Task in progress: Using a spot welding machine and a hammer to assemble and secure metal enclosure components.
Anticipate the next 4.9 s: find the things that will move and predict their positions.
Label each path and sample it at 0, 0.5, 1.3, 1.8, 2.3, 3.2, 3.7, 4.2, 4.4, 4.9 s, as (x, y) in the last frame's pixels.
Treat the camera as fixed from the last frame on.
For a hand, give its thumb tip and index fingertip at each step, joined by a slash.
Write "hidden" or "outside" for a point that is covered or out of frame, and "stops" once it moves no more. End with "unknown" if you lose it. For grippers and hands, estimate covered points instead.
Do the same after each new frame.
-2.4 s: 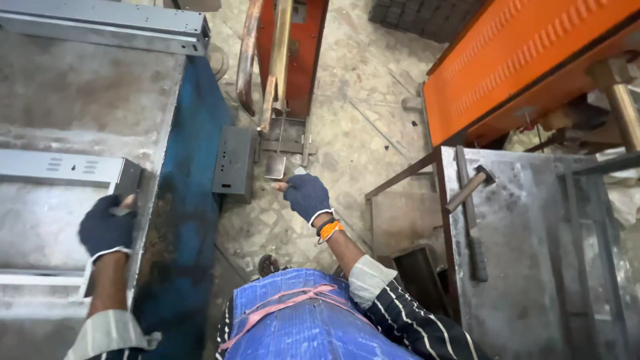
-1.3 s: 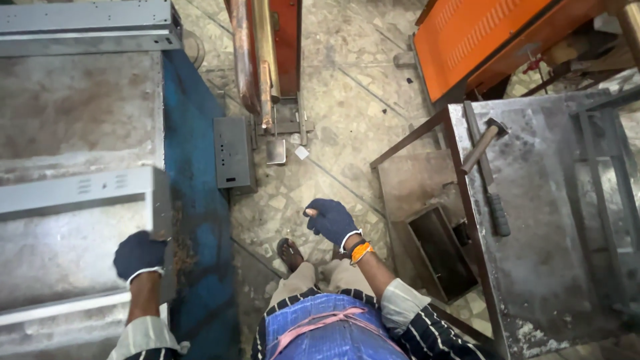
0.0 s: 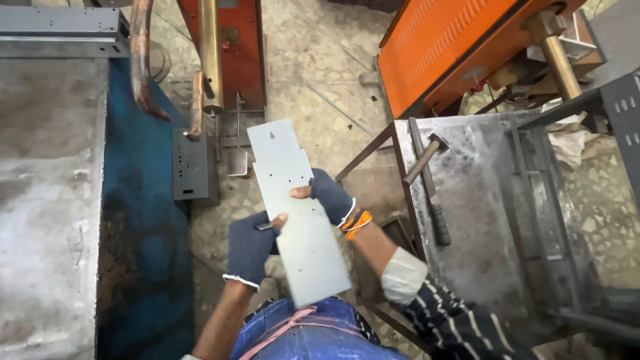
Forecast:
gray sheet-metal enclosure frame: (298, 212) (323, 233) (254, 202) (230, 208) (230, 207) (234, 204) (232, 204) (235, 203) (234, 204) (231, 199)
small flat metal strip: (264, 227) (281, 262) (226, 239) (193, 225) (136, 181) (185, 169) (189, 168) (192, 165) (191, 166) (188, 159)
left hand: (283, 216)/(283, 214) (306, 245)/(313, 254) (252, 224)/(263, 229) (211, 243)/(221, 204) (153, 192)/(117, 150) (184, 151)/(179, 131) (191, 150)/(181, 130) (192, 147)/(183, 127) (192, 150)/(157, 109) (177, 138)/(184, 119)
right hand: (293, 190)/(285, 177) (307, 214)/(293, 206) (238, 174)/(250, 138) (221, 208)/(210, 138) (226, 210)/(210, 142) (222, 211)/(206, 141) (221, 209)/(206, 140) (221, 209)/(206, 141) stops

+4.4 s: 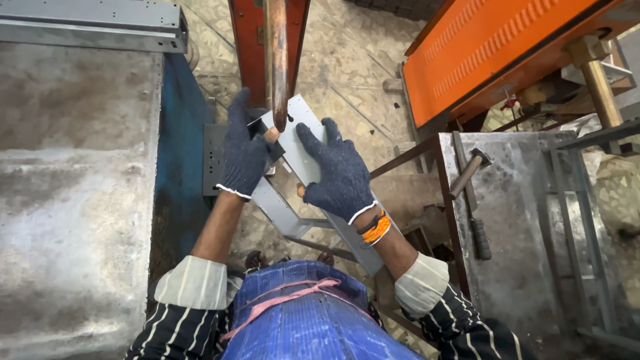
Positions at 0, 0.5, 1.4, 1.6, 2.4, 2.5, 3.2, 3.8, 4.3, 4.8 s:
small flat metal strip: (274, 148) (271, 142) (262, 141) (264, 144) (267, 147) (266, 144) (266, 151) stops
left hand: (279, 133)/(249, 92) (266, 121)/(269, 104) (257, 118)/(256, 103) (258, 121)/(253, 106) (258, 124)/(259, 113) (257, 125)/(257, 114) (255, 130)/(262, 117) (258, 126)/(263, 117) (257, 129)/(264, 118) (259, 128)/(269, 120)

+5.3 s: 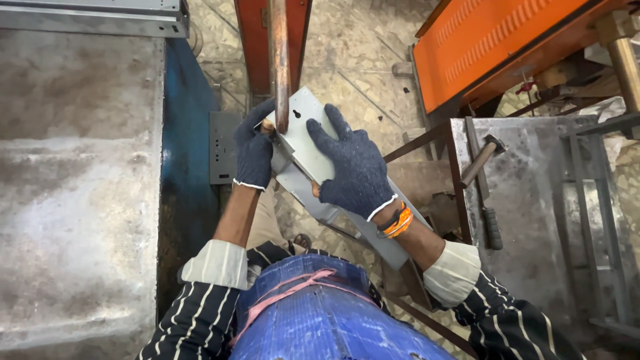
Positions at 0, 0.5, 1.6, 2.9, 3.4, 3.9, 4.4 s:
gray sheet-metal enclosure frame: (335, 180) (337, 181) (339, 185) (342, 171) (349, 151) stops
left hand: (270, 119)/(276, 105) (303, 164)/(257, 94) (304, 135)/(274, 111) (303, 142)/(271, 104) (312, 146)/(270, 118) (314, 147)/(270, 121) (309, 151)/(274, 118)
right hand: (322, 189)/(309, 124) (323, 188)/(310, 126) (319, 189)/(312, 124) (324, 180)/(312, 115) (340, 170)/(312, 115) (340, 169)/(312, 116) (341, 177)/(312, 122)

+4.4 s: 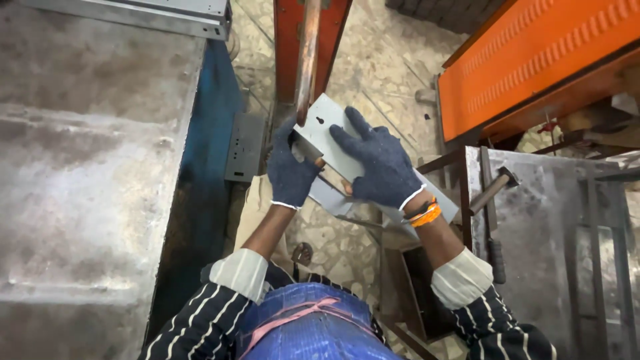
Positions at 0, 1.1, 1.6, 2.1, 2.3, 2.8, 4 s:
gray sheet-metal enclosure frame: (365, 168) (354, 191) (391, 215) (392, 225) (408, 240) (438, 269) (420, 235)
small flat metal strip: (307, 147) (314, 146) (321, 173) (328, 153) (349, 152) (454, 185) (465, 153)
left hand: (324, 158)/(295, 122) (329, 161)/(312, 118) (317, 182)/(322, 167) (315, 162)/(314, 163) (338, 160)/(339, 169) (440, 190)/(432, 195) (454, 140)/(441, 142)
right hand: (353, 188)/(331, 130) (332, 182)/(373, 124) (361, 216)/(396, 146) (415, 245)/(485, 178) (458, 287)/(557, 222) outside/(606, 316) (446, 302)/(457, 301)

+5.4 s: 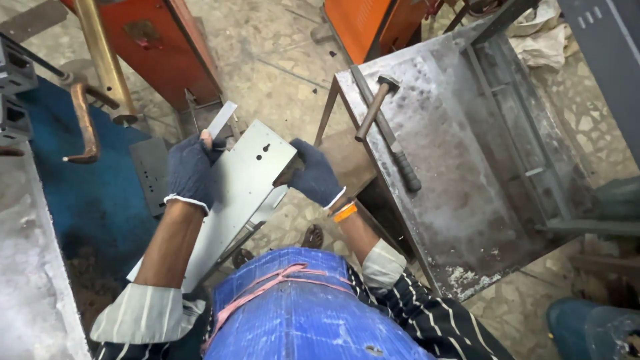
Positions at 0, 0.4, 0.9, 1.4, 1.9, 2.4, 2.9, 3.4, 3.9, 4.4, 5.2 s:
gray sheet-metal enclosure frame: (222, 205) (202, 224) (166, 259) (102, 256) (90, 227) (67, 247) (59, 248) (74, 245) (62, 246) (71, 242) (81, 235)
small flat metal strip: (221, 120) (190, 142) (127, 189) (38, 166) (17, 128) (44, 178) (123, 165) (102, 155) (94, 161) (110, 153) (109, 149)
left hand: (207, 131)/(220, 142) (174, 154)/(191, 161) (112, 207)/(128, 203) (24, 187)/(51, 198) (11, 150)/(36, 160) (28, 203)/(58, 201) (43, 191)/(14, 160) (59, 187)/(26, 164) (51, 186)/(30, 161) (51, 178)/(32, 152) (52, 168)/(32, 147)
right hand: (274, 179)/(280, 155) (261, 180)/(257, 150) (201, 185)/(189, 175) (127, 228)/(116, 142) (110, 186)/(119, 122) (103, 194)/(116, 137) (145, 159)/(137, 149) (126, 145)/(96, 126) (75, 137)/(74, 125) (98, 132)/(88, 122) (97, 126)/(83, 113)

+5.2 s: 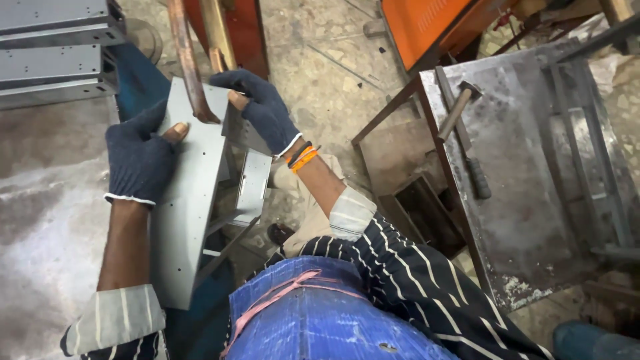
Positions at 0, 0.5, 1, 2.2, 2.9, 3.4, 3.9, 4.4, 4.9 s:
gray sheet-metal enclosure frame: (195, 195) (193, 194) (198, 194) (204, 198) (202, 199) (204, 189) (158, 198) (176, 208) (223, 228)
small flat metal strip: (231, 118) (234, 120) (237, 122) (245, 128) (244, 132) (251, 119) (250, 137) (249, 154) (294, 142)
left hand: (182, 128)/(165, 106) (179, 125)/(169, 106) (184, 126)/(169, 107) (192, 132)/(178, 116) (194, 136)/(183, 117) (197, 117)/(194, 97) (183, 114)/(161, 116) (163, 119)/(170, 130) (285, 161)/(272, 131)
right hand: (228, 94)/(216, 80) (229, 94)/(217, 81) (235, 95)/(225, 83) (231, 137)/(237, 91) (241, 136)/(239, 97) (238, 132)/(246, 85) (240, 167)/(241, 116) (264, 150)/(252, 123) (322, 141)/(321, 134)

